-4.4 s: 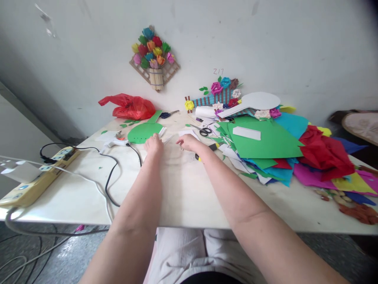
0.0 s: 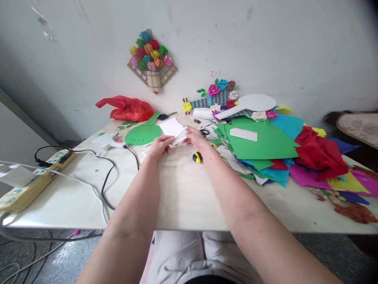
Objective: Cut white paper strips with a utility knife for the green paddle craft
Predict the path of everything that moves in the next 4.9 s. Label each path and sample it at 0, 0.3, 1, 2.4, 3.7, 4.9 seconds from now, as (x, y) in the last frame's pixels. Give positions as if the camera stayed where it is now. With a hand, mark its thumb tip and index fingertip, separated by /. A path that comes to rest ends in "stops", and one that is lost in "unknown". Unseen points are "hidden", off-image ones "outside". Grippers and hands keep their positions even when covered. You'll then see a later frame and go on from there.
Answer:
white paper sheet: (173, 129) (174, 130) (176, 129) (179, 137) (188, 141) (188, 141)
narrow white paper strip: (179, 136) (178, 136) (164, 130) hidden (168, 144) hidden
yellow and black utility knife: (200, 156) (200, 156) (200, 156) (200, 156) (208, 148) hidden
left hand: (176, 138)/(175, 139) (175, 137)/(172, 139) (163, 135)/(164, 139) (174, 136)/(170, 138) (200, 157)/(197, 150) (185, 128)/(181, 130)

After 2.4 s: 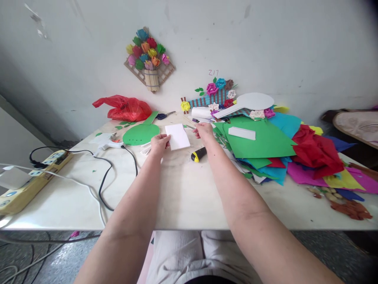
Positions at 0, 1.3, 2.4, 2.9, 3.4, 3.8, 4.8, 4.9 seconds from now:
white paper sheet: (177, 136) (186, 141) (186, 141) (187, 143) (187, 146) (185, 146) stops
yellow and black utility knife: (199, 154) (204, 148) hidden (209, 122) (206, 127) (199, 127) (195, 130) (195, 130)
left hand: (173, 135)/(168, 138) (199, 156)/(196, 149) (183, 127)/(180, 129) (191, 152)/(182, 143) (186, 155)/(178, 138) (187, 154)/(178, 138) (182, 148)/(173, 140) (182, 148)/(172, 140)
right hand: (193, 125)/(192, 126) (202, 121)/(199, 123) unknown

